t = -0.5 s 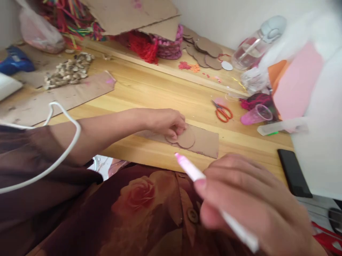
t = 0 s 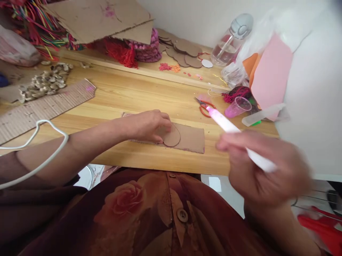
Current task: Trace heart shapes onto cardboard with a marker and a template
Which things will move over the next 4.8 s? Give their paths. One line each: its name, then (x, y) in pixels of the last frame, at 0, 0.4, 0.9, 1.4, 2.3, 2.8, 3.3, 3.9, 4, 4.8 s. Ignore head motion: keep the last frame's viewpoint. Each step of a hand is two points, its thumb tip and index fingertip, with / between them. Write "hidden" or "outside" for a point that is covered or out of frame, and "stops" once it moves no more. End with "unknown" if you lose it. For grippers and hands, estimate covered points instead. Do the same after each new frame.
pink and white marker: (242, 139) (211, 124) (192, 138) (198, 126) (200, 125) (200, 124) (198, 124) (173, 120) (171, 122) (185, 116)
cardboard heart template: (168, 135) (166, 134) (161, 126) (170, 120) (154, 110) (153, 108) (157, 119) (154, 135) (153, 138) (126, 107)
cardboard strip with traced hearts: (165, 134) (166, 134) (164, 132) (168, 125) (154, 109) (151, 106) stops
left hand: (162, 140)/(169, 132) (146, 139)/(149, 120) (141, 108)/(143, 94) (154, 110)/(156, 97) (154, 124)/(157, 96) (154, 117)/(161, 100) (145, 114)/(152, 109) (157, 149)/(154, 122) (161, 154)/(155, 121) (130, 119)/(127, 89)
right hand: (222, 145)/(219, 135) (201, 145)/(203, 129) (185, 158)/(186, 145) (189, 141)/(194, 135) (196, 131)/(196, 128) (195, 132)/(196, 129) (194, 132)/(193, 128) (161, 139)/(171, 127) (157, 140)/(168, 129) (176, 127)/(181, 122)

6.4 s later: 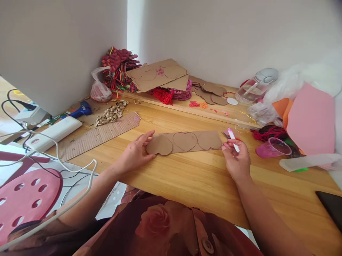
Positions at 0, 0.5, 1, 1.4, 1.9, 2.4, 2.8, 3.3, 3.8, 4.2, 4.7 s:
cardboard heart template: (160, 145) (146, 137) (152, 144) (163, 143) (163, 144) (163, 146) (163, 149) (165, 153) (162, 129) stops
cardboard strip with traced hearts: (186, 142) (186, 142) (186, 142) (186, 142) (186, 142) (186, 142) (188, 145) (188, 147) (188, 149) (187, 149) (187, 144)
left hand: (154, 153)/(154, 131) (144, 146)/(138, 126) (149, 152)/(145, 131) (156, 151)/(158, 129) (161, 155)/(159, 131) (162, 156)/(160, 131) (161, 157)/(159, 137) (165, 162)/(165, 138) (162, 136)/(157, 116) (164, 163)/(162, 139) (176, 169)/(173, 142)

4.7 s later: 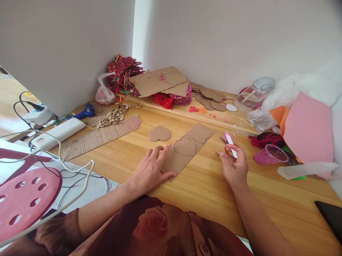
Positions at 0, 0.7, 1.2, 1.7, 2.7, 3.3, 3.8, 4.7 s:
pink and white marker: (231, 144) (225, 145) (221, 148) (219, 149) (227, 147) (243, 145) (237, 146) (230, 147)
cardboard strip with traced hearts: (185, 148) (194, 155) (196, 155) (194, 156) (190, 144) (211, 141) (194, 124) (160, 80)
left hand: (174, 172)/(171, 145) (184, 192)/(186, 183) (186, 172)/(181, 159) (192, 174)/(189, 159) (188, 163)/(182, 146) (203, 157)/(203, 141) (186, 141)/(185, 125) (132, 113)/(131, 110)
right hand: (220, 152)/(226, 147) (216, 153)/(220, 149) (212, 156)/(216, 151) (209, 158)/(214, 152) (218, 154)/(222, 150) (231, 154)/(235, 148) (227, 154)/(231, 149) (222, 155)/(225, 150)

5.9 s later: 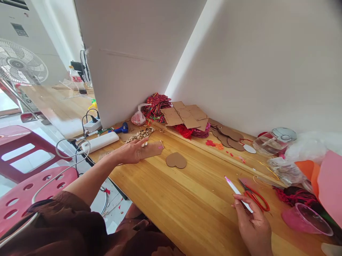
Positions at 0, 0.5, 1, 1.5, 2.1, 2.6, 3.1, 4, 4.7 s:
pink and white marker: (238, 194) (238, 194) (236, 193) (236, 193) (248, 191) (246, 191) (246, 190) (234, 192) (232, 192)
cardboard heart template: (176, 161) (176, 161) (176, 161) (176, 161) (176, 161) (225, 189) (204, 157) (173, 188) (189, 202)
cardboard strip with pink stain: (134, 154) (134, 156) (133, 154) (137, 163) (180, 192) (190, 198) stops
left hand: (138, 158)/(148, 138) (141, 152)/(143, 138) (146, 154)/(146, 143) (153, 165)/(153, 153) (192, 208)/(197, 190) (221, 193)/(220, 175) (197, 158)/(197, 157) (170, 200)/(174, 178) (183, 209)/(189, 190)
right hand: (234, 199)/(235, 197) (234, 199)/(234, 198) (231, 198)/(233, 196) (232, 197)/(232, 196) (235, 198)/(240, 189) (235, 197)/(238, 189) (235, 197)/(239, 190) (229, 199)/(230, 193) (229, 201)/(227, 194)

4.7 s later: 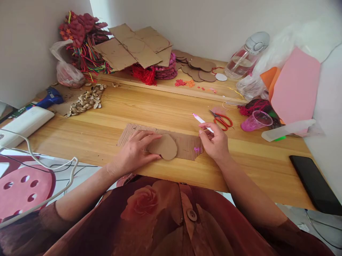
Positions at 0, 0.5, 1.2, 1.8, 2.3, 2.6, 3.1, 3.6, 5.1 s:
pink and white marker: (203, 123) (204, 123) (205, 123) (207, 123) (207, 121) (208, 122) (212, 120) (198, 127) (198, 127)
cardboard heart template: (163, 146) (183, 147) (180, 147) (177, 142) (154, 115) (153, 115) (153, 115) (133, 122) (131, 120)
cardboard strip with pink stain: (159, 142) (159, 142) (159, 142) (159, 144) (150, 147) (150, 147) (172, 141) (176, 133) (178, 140)
left hand: (160, 153)/(162, 137) (177, 154)/(182, 137) (174, 153)/(183, 136) (174, 153)/(176, 130) (155, 123)/(152, 106) (156, 164)/(167, 145) (176, 141)/(172, 124) (136, 130)/(130, 104) (134, 129)/(128, 101)
right hand: (201, 131)/(199, 127) (201, 131)/(199, 127) (202, 131)/(200, 127) (203, 130)/(202, 126) (203, 130)/(202, 125) (204, 130)/(203, 125) (206, 128)/(207, 123) (185, 150)/(194, 132) (191, 151)/(194, 131)

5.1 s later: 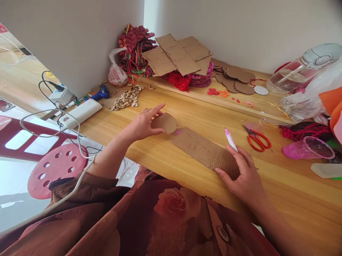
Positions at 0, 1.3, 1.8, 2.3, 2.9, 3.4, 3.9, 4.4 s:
pink and white marker: (232, 142) (229, 144) (214, 141) (206, 140) stops
cardboard heart template: (164, 123) (183, 144) (186, 147) stops
cardboard strip with pink stain: (207, 151) (210, 157) (215, 160) stops
left hand: (164, 131)/(164, 104) (176, 151)/(181, 127) (177, 155)/(182, 130) (179, 155)/(181, 131) (179, 154)/(182, 133) (179, 153)/(185, 148) (181, 160)/(185, 151) (186, 163)/(192, 153)
right hand: (218, 166)/(226, 146) (220, 168)/(225, 148) (207, 165)/(210, 144) (200, 161)/(202, 142) (199, 161)/(201, 143) stops

